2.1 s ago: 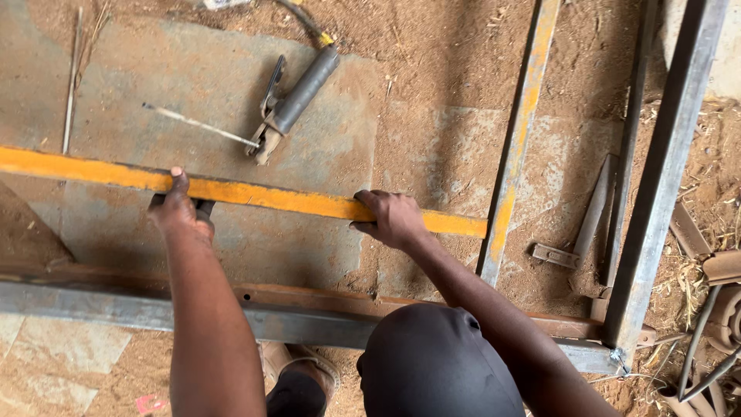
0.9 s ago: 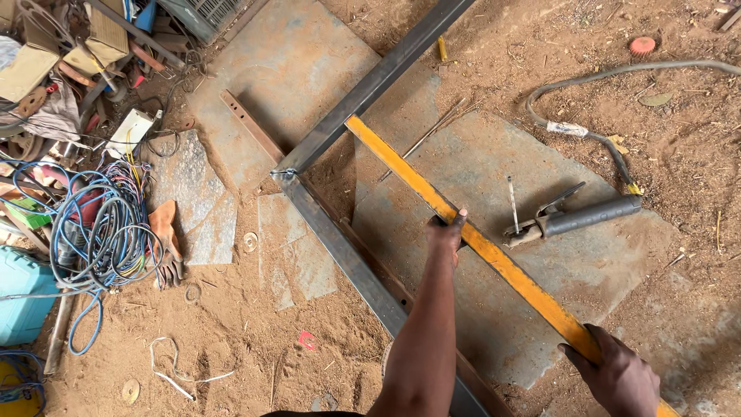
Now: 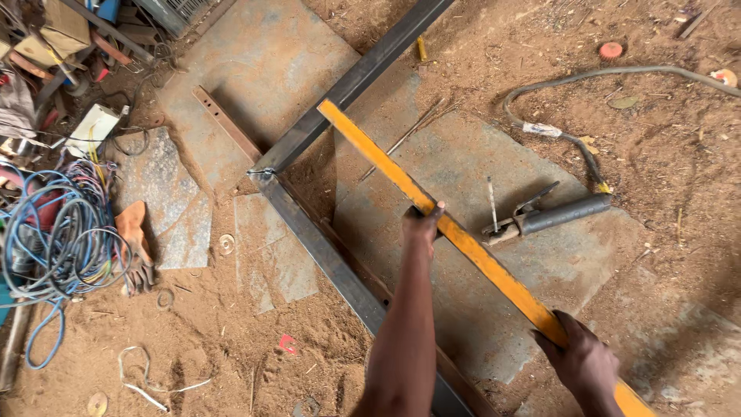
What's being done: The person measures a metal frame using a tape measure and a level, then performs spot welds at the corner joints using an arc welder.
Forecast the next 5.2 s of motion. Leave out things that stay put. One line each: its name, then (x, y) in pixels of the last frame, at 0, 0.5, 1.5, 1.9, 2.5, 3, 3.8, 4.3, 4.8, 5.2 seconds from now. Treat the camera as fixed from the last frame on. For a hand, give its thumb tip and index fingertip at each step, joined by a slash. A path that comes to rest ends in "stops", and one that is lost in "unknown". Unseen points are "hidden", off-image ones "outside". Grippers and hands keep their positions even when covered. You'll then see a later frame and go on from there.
yellow-painted steel bar: (469, 246) (473, 241) (465, 236) (497, 234) (531, 245) (495, 230) (464, 209) (428, 226) stops
welding electrode holder: (550, 217) (550, 217) (544, 221) (697, 137) (697, 148) (697, 148) (697, 148) (697, 148) (697, 148) hidden
left hand: (442, 205)/(430, 207) (436, 203)/(435, 209) (495, 269)/(485, 263) (517, 259)/(494, 252) (525, 255)/(510, 243) (509, 247)/(492, 235) (483, 284)/(476, 283) outside unknown
right hand: (536, 334)/(557, 313) (541, 325)/(559, 301) (560, 235)/(567, 205) (700, 172)/(728, 147) (575, 302)/(590, 279) (545, 299)/(564, 277) (545, 343)/(565, 314) outside unknown

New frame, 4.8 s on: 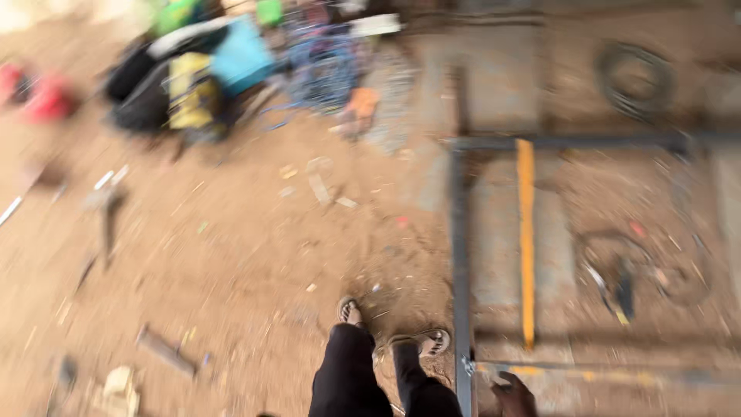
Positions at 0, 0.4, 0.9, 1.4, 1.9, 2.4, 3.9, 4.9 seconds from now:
left hand: (299, 402)/(294, 412) outside outside outside outside outside outside outside
right hand: (477, 372)/(489, 356) (395, 342)/(404, 322) (230, 331)/(240, 310) (98, 273)/(115, 259) outside outside outside outside

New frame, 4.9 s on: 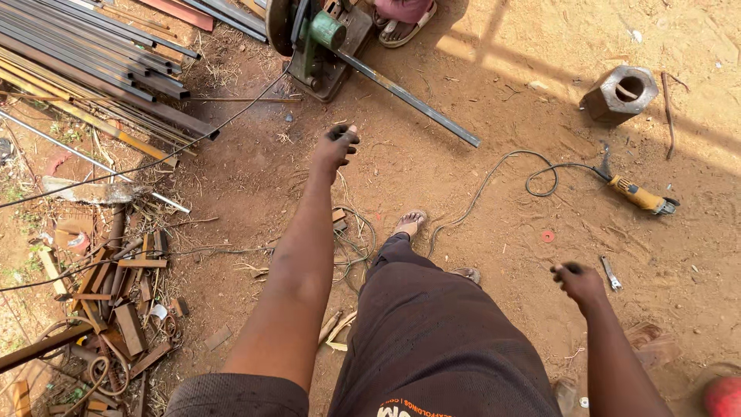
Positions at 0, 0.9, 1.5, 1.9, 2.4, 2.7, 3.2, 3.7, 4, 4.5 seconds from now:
blue tape measure: hidden (424, 117) (417, 119) (410, 171) (411, 291) (442, 355) outside outside outside outside
left hand: (358, 135)/(357, 130) (375, 105)/(381, 114) (429, 135)/(409, 111) (423, 173)/(406, 168) (422, 284)/(417, 292) (455, 347)/(448, 361) outside outside outside outside
right hand: (554, 265)/(551, 268) (537, 326)/(535, 328) (508, 367)/(506, 369) (477, 401)/(473, 401) outside outside outside outside outside outside

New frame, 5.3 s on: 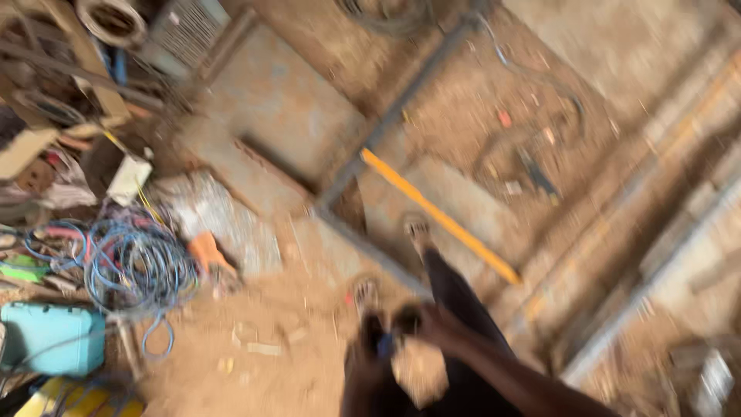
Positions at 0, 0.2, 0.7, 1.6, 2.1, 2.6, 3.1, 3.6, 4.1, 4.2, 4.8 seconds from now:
yellow-painted steel bar: (440, 217) (440, 217) (440, 217) (418, 183) (419, 176) (428, 167) (430, 164) (429, 162) (430, 166) stops
blue tape measure: (383, 345) (373, 303) (337, 252) (302, 240) (302, 238) (310, 230) stops
left hand: (401, 338)/(383, 317) (381, 303)/(366, 290) (337, 253)/(336, 253) (307, 233)/(303, 234) (307, 231)/(303, 233) (314, 224)/(310, 225) stops
right hand: (396, 336)/(395, 322) (402, 266)/(398, 259) (401, 192)/(399, 186) (421, 212)/(426, 194) (427, 212)/(427, 197) (435, 208)/(437, 192) stops

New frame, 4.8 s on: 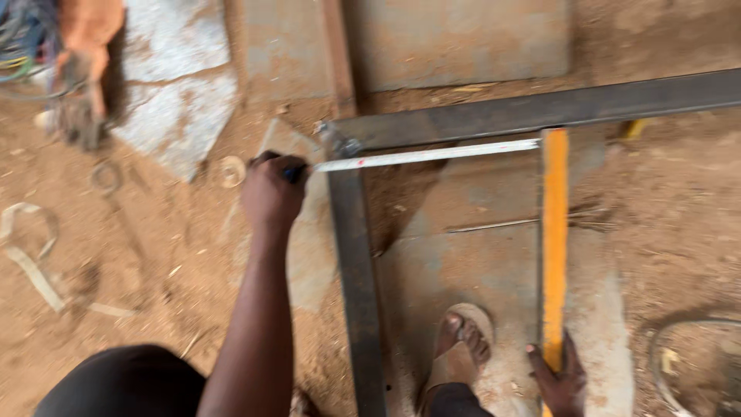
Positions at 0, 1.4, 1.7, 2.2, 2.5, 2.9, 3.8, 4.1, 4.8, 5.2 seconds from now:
right hand: (533, 350)/(560, 328) (542, 350)/(574, 330) stops

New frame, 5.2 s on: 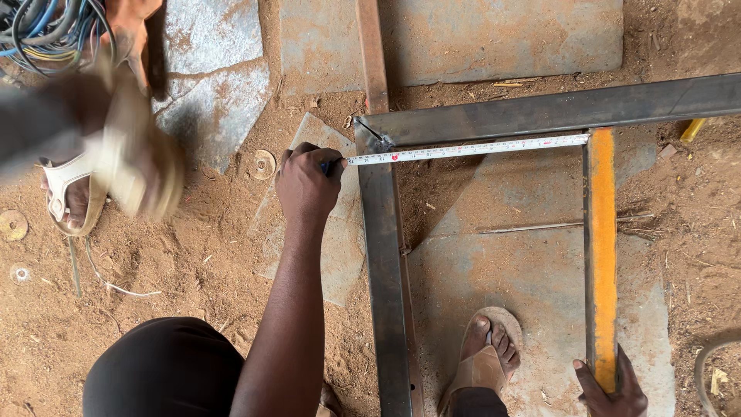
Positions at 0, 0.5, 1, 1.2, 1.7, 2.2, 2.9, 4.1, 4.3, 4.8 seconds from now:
yellow-painted steel bar: (602, 270) (602, 270) (603, 271) (602, 273) (596, 279) (593, 284) (590, 281) (603, 268) (604, 269) (602, 278)
blue tape measure: (329, 166) (330, 166) (330, 166) (330, 166) (329, 165) (326, 165) (327, 165) (328, 166) (328, 165) (285, 191)
left hand: (345, 164)/(338, 159) (345, 163)/(337, 158) (345, 164)/(337, 159) (346, 161)/(337, 157) (346, 161)/(338, 155) (345, 163)/(337, 158) (346, 163)/(337, 158) (343, 164)/(336, 157) (343, 164)/(336, 157) (312, 182)/(278, 160)
right hand: (578, 367)/(609, 344) (577, 366)/(609, 344) (577, 366)/(611, 344) (577, 367)/(609, 342) (576, 367)/(612, 345) (576, 363)/(610, 346) (576, 364)/(610, 344) (579, 354)/(605, 330) (580, 356)/(605, 331) (584, 367)/(618, 346)

